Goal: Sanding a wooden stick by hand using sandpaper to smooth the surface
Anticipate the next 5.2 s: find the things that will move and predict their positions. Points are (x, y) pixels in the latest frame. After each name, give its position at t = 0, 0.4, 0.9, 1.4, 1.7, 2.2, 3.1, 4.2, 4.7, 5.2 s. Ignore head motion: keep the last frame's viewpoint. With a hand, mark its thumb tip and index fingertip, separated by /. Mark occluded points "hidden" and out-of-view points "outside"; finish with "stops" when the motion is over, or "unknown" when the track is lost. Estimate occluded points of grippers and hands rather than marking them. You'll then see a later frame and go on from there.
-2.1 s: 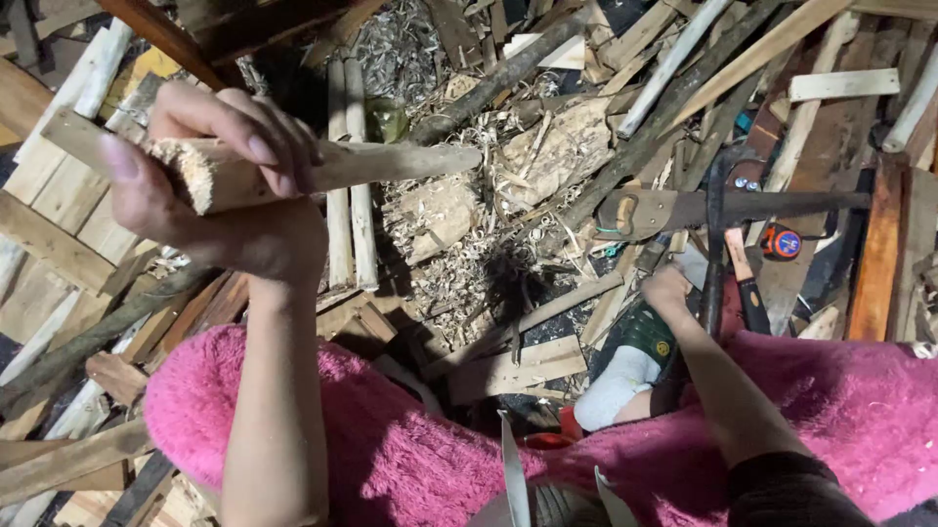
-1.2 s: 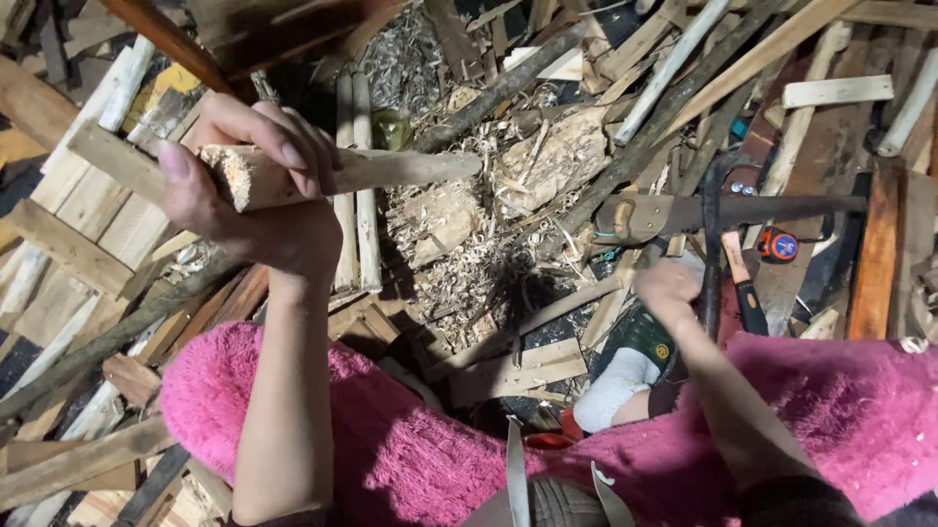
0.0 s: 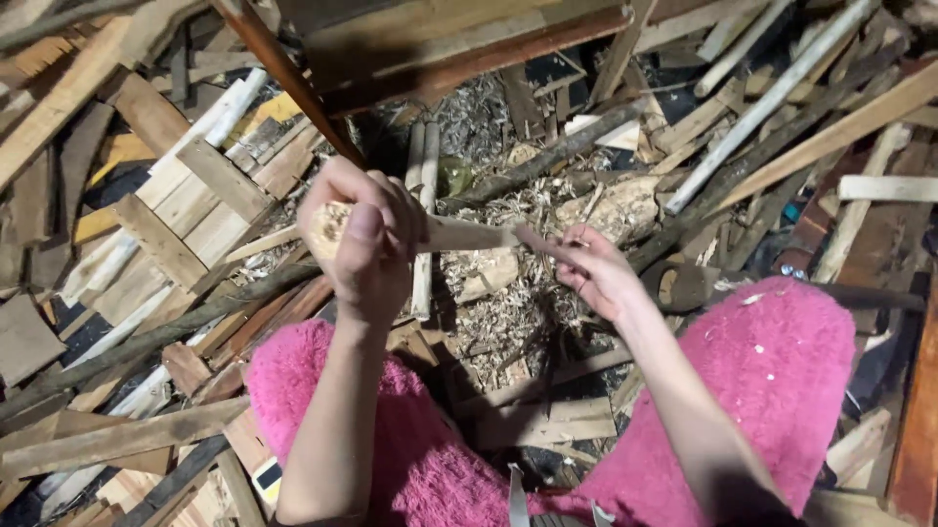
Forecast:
peeled wooden stick: (437, 233) (422, 243) (406, 249) (409, 240) (383, 254) (385, 245) (435, 265) (453, 253) (478, 263) (483, 255)
reddish-brown sandpaper piece: (547, 246) (540, 229) (500, 237) (506, 222) (480, 229) (471, 229) (506, 238) (512, 240) (531, 276) (542, 281)
left hand: (366, 207)/(383, 218) (380, 196)/(409, 215) (390, 182)/(400, 197) (411, 185)/(421, 198) (385, 218)/(389, 209) (380, 203)/(383, 205) (424, 238)/(408, 186) (455, 214)/(441, 192) (499, 243)/(478, 242) (524, 234)/(488, 241)
right hand: (564, 249)/(568, 245) (561, 237)/(545, 221) (483, 272)/(484, 227) (477, 245)/(497, 245) (465, 287)/(471, 225) (469, 279)/(455, 206) (494, 268)/(482, 209) (518, 279)/(516, 215) (522, 340)/(518, 245) (536, 351)/(545, 248)

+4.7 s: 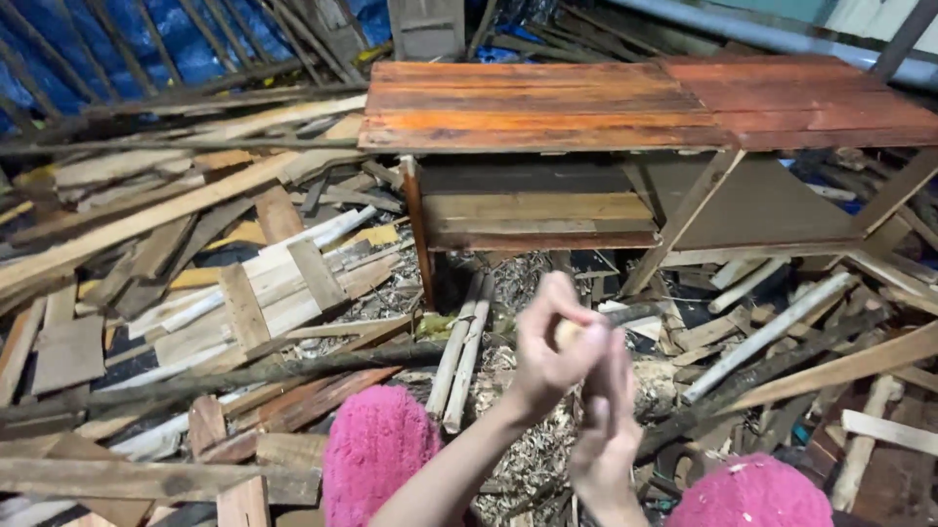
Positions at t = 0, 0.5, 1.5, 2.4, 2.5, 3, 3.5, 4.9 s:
peeled wooden stick: (575, 346) (580, 341) (597, 354) (551, 321) (586, 340) (590, 335) (582, 325) (538, 331)
reddish-brown sandpaper piece: (598, 373) (610, 378) (625, 315) (579, 340) (614, 337) (594, 377) (596, 360) (549, 340)
left hand: (594, 334)/(577, 331) (611, 332)/(586, 331) (613, 331)/(592, 330) (563, 298)/(546, 298) (599, 318)/(577, 313) (570, 287)/(578, 264) (552, 270)/(536, 259) (528, 302)/(530, 280)
right hand: (599, 410)/(598, 344) (612, 418)/(622, 347) (596, 357)/(596, 298) (580, 368)/(575, 302) (614, 356)/(586, 330) (590, 377)/(596, 339) (587, 370)/(596, 329) (547, 377)/(552, 315)

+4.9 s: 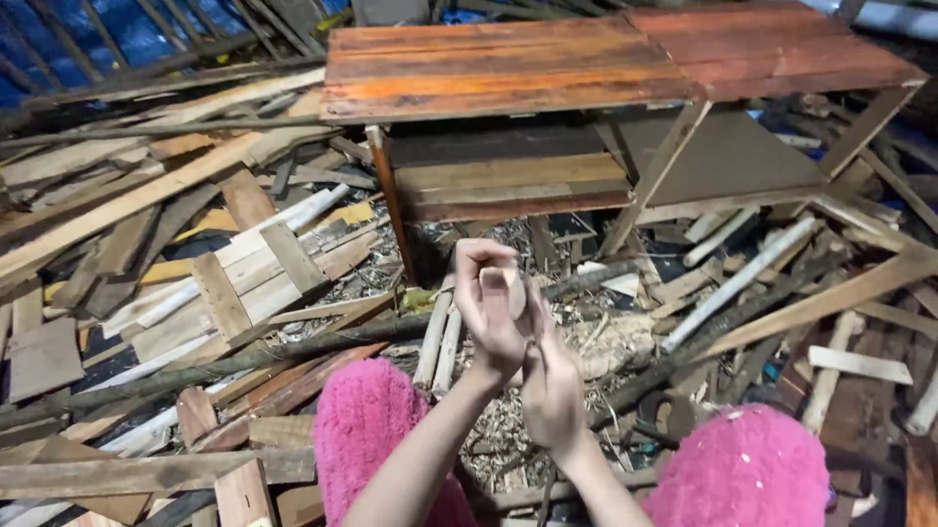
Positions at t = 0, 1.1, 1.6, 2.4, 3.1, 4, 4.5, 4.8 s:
peeled wooden stick: (517, 305) (557, 318) (544, 301) (541, 319) (559, 309) (525, 311) (512, 305) (517, 303)
reddish-brown sandpaper piece: (533, 315) (571, 334) (547, 314) (558, 355) (573, 340) (552, 338) (558, 334) (533, 317)
left hand: (506, 277)/(508, 255) (553, 281)/(520, 232) (513, 264)/(495, 229) (491, 277)/(488, 271) (512, 274)/(512, 266) (460, 276)/(446, 251) (444, 270)/(431, 250) (452, 256)/(445, 235)
right hand: (533, 351)/(536, 290) (558, 370)/(566, 315) (538, 350)/(544, 289) (532, 369)/(547, 341) (568, 353)/(562, 336) (550, 342)/(542, 324) (548, 348)/(544, 330) (524, 336)/(524, 308)

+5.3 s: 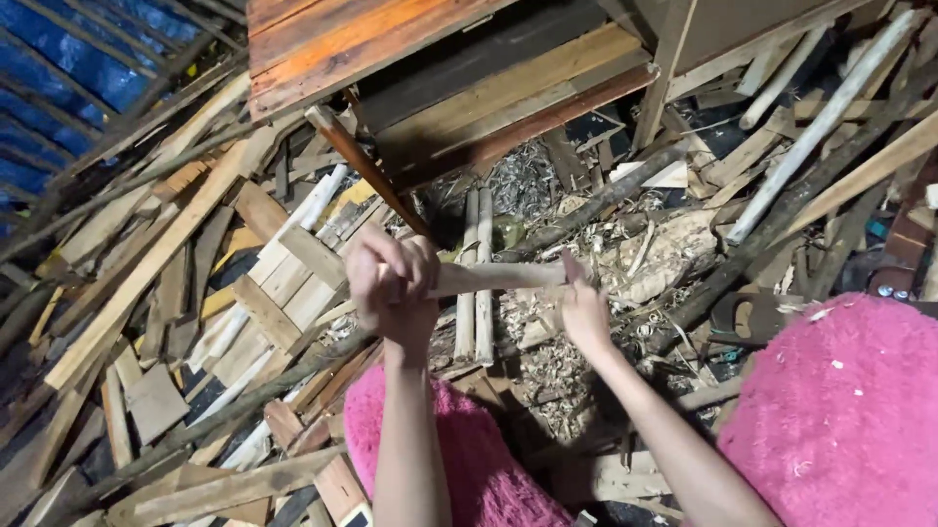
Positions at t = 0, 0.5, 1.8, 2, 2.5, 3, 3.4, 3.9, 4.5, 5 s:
peeled wooden stick: (481, 277) (482, 286) (479, 301) (488, 299) (489, 292) (503, 290) (509, 293) (462, 298) (480, 267) (461, 278)
reddish-brown sandpaper piece: (572, 269) (531, 275) (504, 301) (551, 276) (542, 280) (551, 280) (557, 280) (519, 296) (513, 275) (508, 257)
left hand: (358, 267)/(399, 277) (385, 263)/(391, 252) (446, 297)/(428, 277) (439, 289)/(418, 269) (446, 278)/(425, 271) (464, 259)/(467, 250) (503, 271)/(512, 259) (454, 258)/(460, 257) (474, 252)/(502, 212) (484, 240)/(469, 196)
right hand: (563, 295)/(566, 280) (535, 304)/(524, 252) (514, 339)/(493, 274) (549, 298)/(534, 283) (547, 309)/(533, 282) (568, 314)/(542, 270) (569, 307)/(533, 282) (537, 330)/(500, 296) (543, 276)/(533, 237) (507, 298)/(494, 289)

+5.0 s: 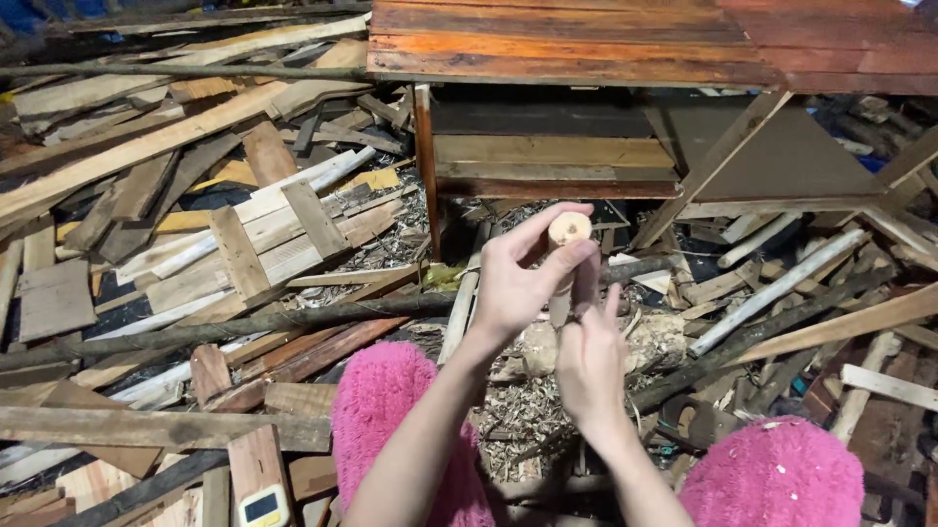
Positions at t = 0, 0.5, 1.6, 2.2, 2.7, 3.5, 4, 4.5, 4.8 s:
peeled wooden stick: (564, 278) (597, 262) (586, 274) (576, 262) (603, 282) (576, 299) (570, 304) (574, 312) (580, 311)
reddish-brown sandpaper piece: (586, 278) (624, 244) (585, 333) (604, 274) (638, 255) (580, 302) (561, 316) (575, 344) (573, 327)
left hand: (607, 252)/(599, 212) (619, 265)/(609, 220) (556, 224)/(578, 200) (559, 230)/(570, 230) (589, 257)/(593, 251) (514, 232)/(528, 262) (504, 245)/(518, 283) (486, 275)/(489, 311) (487, 268)/(497, 296)
right hand: (578, 312)/(556, 302) (609, 304)/(594, 259) (580, 381)/(574, 331) (590, 304)/(605, 228) (613, 301)/(615, 240) (567, 334)/(582, 272) (567, 341)/(564, 296) (563, 363)/(561, 351) (560, 343)/(573, 301)

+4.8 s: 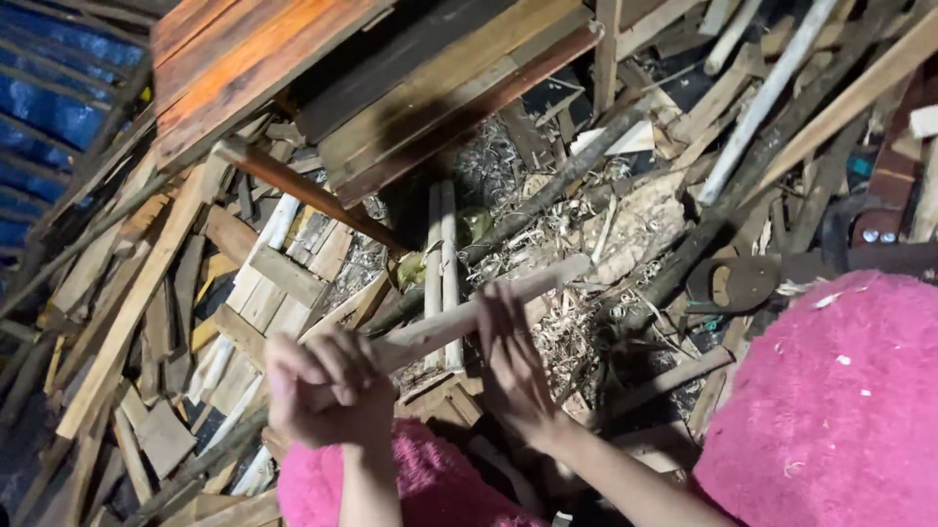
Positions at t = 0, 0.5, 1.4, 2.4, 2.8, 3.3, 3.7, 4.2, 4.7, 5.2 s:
peeled wooden stick: (447, 325) (446, 307) (471, 335) (457, 354) (441, 336) (442, 322) (448, 313) (461, 308) (449, 298) (449, 305)
reddish-brown sandpaper piece: (485, 316) (504, 280) (561, 286) (459, 331) (496, 297) (531, 284) (574, 280) (567, 272) (559, 271) (553, 276)
left hand: (287, 361)/(315, 382) (317, 329)/(334, 363) (369, 379)/(372, 400) (380, 395)/(387, 407) (339, 355)/(344, 385) (286, 352)/(323, 354) (284, 316)/(340, 327) (326, 310)/(350, 339) (300, 302)/(336, 321) (307, 313)/(333, 339)
right hand: (480, 340)/(472, 289) (506, 285)/(480, 271) (552, 295)/(551, 258) (462, 361)/(446, 336) (489, 318)/(470, 289) (520, 295)/(512, 251) (570, 279)/(561, 264) (548, 291)/(562, 245) (549, 282)/(547, 236) (538, 280)/(538, 243)

